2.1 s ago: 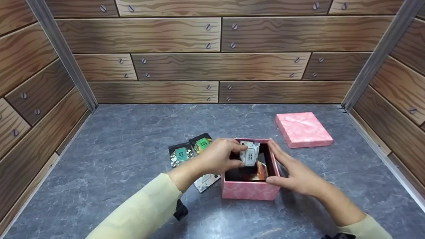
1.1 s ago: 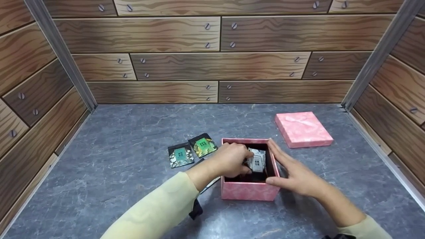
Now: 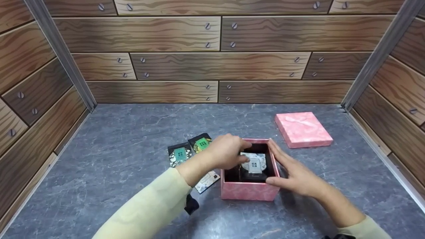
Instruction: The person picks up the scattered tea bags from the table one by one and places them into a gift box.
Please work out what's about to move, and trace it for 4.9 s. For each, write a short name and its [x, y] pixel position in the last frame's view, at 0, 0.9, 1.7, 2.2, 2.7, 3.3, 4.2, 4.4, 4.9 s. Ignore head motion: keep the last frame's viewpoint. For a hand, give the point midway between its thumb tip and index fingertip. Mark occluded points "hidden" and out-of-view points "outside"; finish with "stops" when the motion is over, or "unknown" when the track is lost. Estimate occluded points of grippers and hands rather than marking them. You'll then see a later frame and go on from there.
teal and black tea bag: [180, 153] [180, 153] [180, 153] [181, 154] [180, 154] [180, 154] [179, 146] [182, 139] [200, 130]
left hand: [255, 158] [194, 131] [183, 152] [184, 154] [184, 154] [184, 154] [184, 143] [186, 139] [204, 130]

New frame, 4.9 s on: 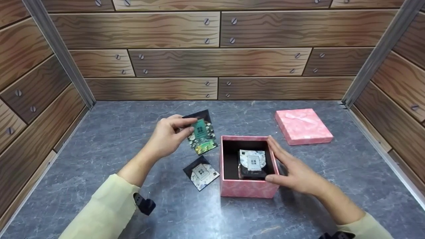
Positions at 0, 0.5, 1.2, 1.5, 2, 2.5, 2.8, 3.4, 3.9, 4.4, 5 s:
teal and black tea bag: [199, 128] [224, 130] [242, 145] [247, 150] [252, 156] [254, 158] stops
left hand: [203, 128] [226, 133] [245, 145] [250, 149] [255, 153] [256, 156] [256, 158] [256, 161] [256, 156] [241, 136] [201, 154]

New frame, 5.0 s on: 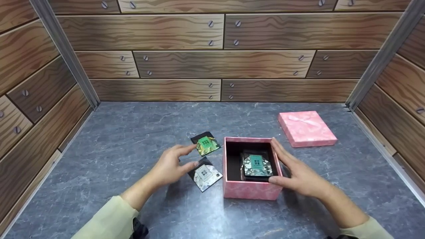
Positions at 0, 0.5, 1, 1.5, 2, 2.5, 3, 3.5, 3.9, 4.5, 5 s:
white patterned tea bag: [205, 174] [205, 174] [205, 173] [206, 173] [206, 173] [205, 172] [204, 172] [201, 160] [200, 141] [210, 130] [228, 129]
left hand: [205, 155] [208, 168] [210, 172] [210, 173] [211, 173] [210, 174] [207, 170] [204, 159] [203, 144] [214, 132] [230, 134]

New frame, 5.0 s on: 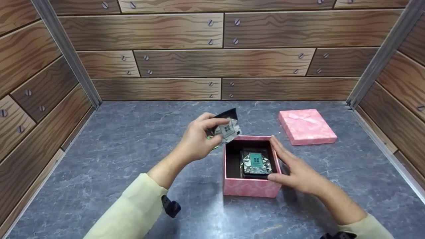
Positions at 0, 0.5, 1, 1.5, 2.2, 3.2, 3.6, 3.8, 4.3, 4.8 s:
white patterned tea bag: [226, 127] [239, 137] [250, 149] [254, 154] [257, 162] stops
green and yellow tea bag: [214, 146] [214, 146] [214, 146] [214, 146] [214, 146] [214, 146] [214, 146] [214, 146] [207, 141] [206, 140]
left hand: [230, 132] [241, 139] [253, 149] [259, 153] [262, 161] [243, 131] [218, 127] [212, 134] [211, 141] [211, 142]

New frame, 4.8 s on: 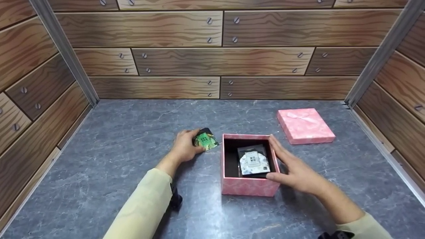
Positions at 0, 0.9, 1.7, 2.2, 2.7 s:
green and yellow tea bag: [205, 139] [200, 131] [218, 124] [235, 134] [245, 145]
left hand: [209, 141] [206, 134] [221, 127] [240, 137] [250, 148]

